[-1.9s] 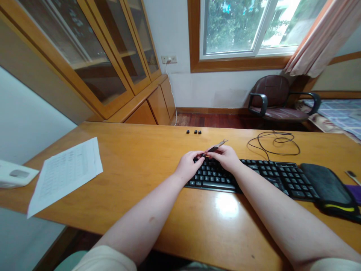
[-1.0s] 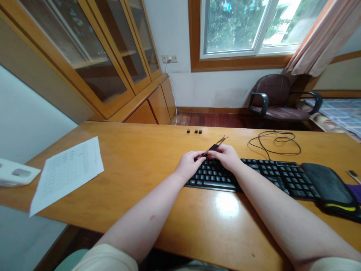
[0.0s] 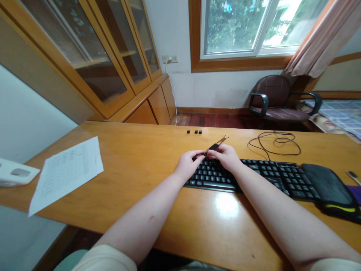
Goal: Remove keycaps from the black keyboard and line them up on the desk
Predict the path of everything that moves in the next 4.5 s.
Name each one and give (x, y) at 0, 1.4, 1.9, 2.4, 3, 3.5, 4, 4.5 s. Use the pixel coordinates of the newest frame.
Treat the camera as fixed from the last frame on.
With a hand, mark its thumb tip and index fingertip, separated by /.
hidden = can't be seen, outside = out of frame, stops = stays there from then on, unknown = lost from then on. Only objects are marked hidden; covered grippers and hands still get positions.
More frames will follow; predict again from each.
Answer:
black keycap puller with wire prongs: (214, 148) (212, 152) (220, 149) (217, 155) (219, 128) (210, 128) (208, 129) (221, 123)
black keycap: (204, 154) (202, 155) (201, 154) (203, 156) (211, 132) (205, 133) stops
left hand: (203, 157)/(205, 152) (201, 155)/(202, 151) (202, 157)/(201, 148) (203, 159)/(201, 146) (187, 145)/(189, 146) stops
right hand: (208, 152)/(208, 152) (207, 157)/(204, 155) (214, 154)/(210, 153) (205, 159)/(203, 155) (211, 135)/(211, 131) (206, 135)/(207, 133) (206, 134)/(205, 132) (215, 126)/(215, 126)

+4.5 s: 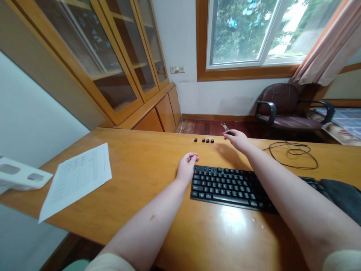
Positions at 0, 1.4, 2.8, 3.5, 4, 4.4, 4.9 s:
black keycap puller with wire prongs: (230, 132) (226, 160) (223, 164) (228, 158) (228, 159) (227, 160) (230, 157)
left hand: (196, 156)/(198, 157) (219, 172)/(219, 167) (220, 171)/(220, 170) (221, 171)/(220, 164) stops
right hand: (224, 136)/(224, 135) (223, 163)/(223, 162) (222, 167)/(222, 168) (225, 161)/(223, 161) (224, 163)/(222, 161) (223, 164)/(221, 164) (225, 160)/(225, 160)

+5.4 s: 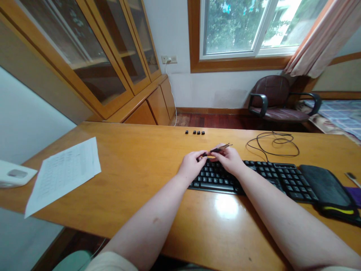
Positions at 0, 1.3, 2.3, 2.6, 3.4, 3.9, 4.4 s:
black keycap puller with wire prongs: (216, 151) (218, 151) (219, 153) (219, 155) (212, 129) stops
black keycap: (204, 154) (206, 154) (206, 155) (208, 157) (210, 132) stops
left hand: (206, 158)/(208, 153) (205, 154)/(209, 153) (206, 158)/(205, 147) (207, 159)/(206, 151) (205, 159)/(206, 163) stops
right hand: (211, 153)/(211, 154) (213, 155)/(210, 154) (209, 159)/(208, 152) (209, 159)/(206, 155) (210, 133)/(210, 131) (208, 135)/(208, 133) (207, 135)/(208, 131)

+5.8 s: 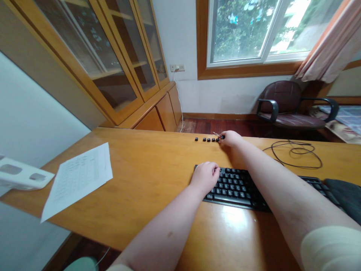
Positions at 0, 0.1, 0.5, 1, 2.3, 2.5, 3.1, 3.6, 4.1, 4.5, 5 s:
black keycap puller with wire prongs: (222, 137) (222, 137) (216, 138) (218, 137) (246, 149) (239, 154) (234, 158) (232, 161) (232, 164) (233, 162) (240, 158)
left hand: (217, 169)/(219, 172) (217, 169)/(219, 172) (218, 169)/(218, 172) (218, 169)/(219, 173) (222, 171)/(221, 169) (230, 174)/(226, 165) (230, 174)/(227, 169) (230, 174)/(227, 169) (229, 171)/(228, 169) (230, 170)/(230, 167) (228, 166)/(229, 161)
right hand: (220, 142)/(219, 139) (219, 142)/(220, 138) (214, 142)/(216, 138) (215, 143)/(216, 137) (240, 150)/(237, 154) (238, 156)/(233, 158) (232, 160)/(232, 164) (230, 163)/(229, 167) (229, 167)/(228, 168) (231, 165)/(228, 166) (234, 162)/(229, 162)

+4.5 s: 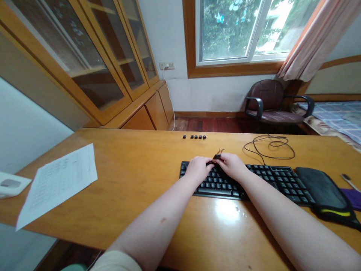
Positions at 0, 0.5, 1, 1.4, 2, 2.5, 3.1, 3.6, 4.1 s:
black keycap puller with wire prongs: (217, 157) (222, 153) (223, 155) (225, 152) (224, 153) (223, 153) (225, 149) (231, 146) (224, 160)
left hand: (214, 165)/(214, 162) (212, 161)/(213, 157) (213, 160)/(213, 157) (213, 160)/(214, 157) (212, 159)/(212, 156) (212, 159)/(213, 155) (211, 161)/(214, 152) (211, 157)/(211, 163) (212, 159)/(212, 168)
right hand: (215, 160)/(213, 161) (217, 157)/(213, 157) (217, 158)/(213, 159) (218, 155)/(215, 158) (218, 157)/(214, 156) (217, 157)/(213, 158) (219, 153)/(216, 155) (225, 150)/(222, 150) (214, 165)/(210, 161)

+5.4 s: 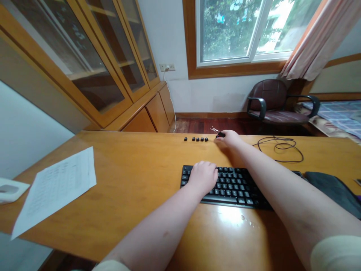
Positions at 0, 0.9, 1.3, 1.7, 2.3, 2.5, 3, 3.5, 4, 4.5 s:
black keycap puller with wire prongs: (221, 135) (217, 137) (231, 130) (229, 157) (225, 158) (225, 159) (222, 162) (224, 162) (226, 161) (231, 157)
left hand: (216, 170)/(215, 171) (215, 169)/(215, 165) (216, 170)/(215, 166) (224, 172)/(221, 164) (222, 170)/(219, 168) (221, 170)/(219, 169) (220, 169)/(218, 169) (221, 170)/(220, 169) (222, 171)/(222, 167) (222, 168)/(222, 163)
right hand: (216, 139)/(218, 138) (214, 142)/(215, 137) (228, 133)/(226, 136) (225, 162)/(223, 160) (223, 162)/(223, 164) (223, 163)/(223, 165) (221, 165)/(222, 167) (222, 165)/(223, 167) (224, 164)/(225, 166) (226, 159)/(226, 161)

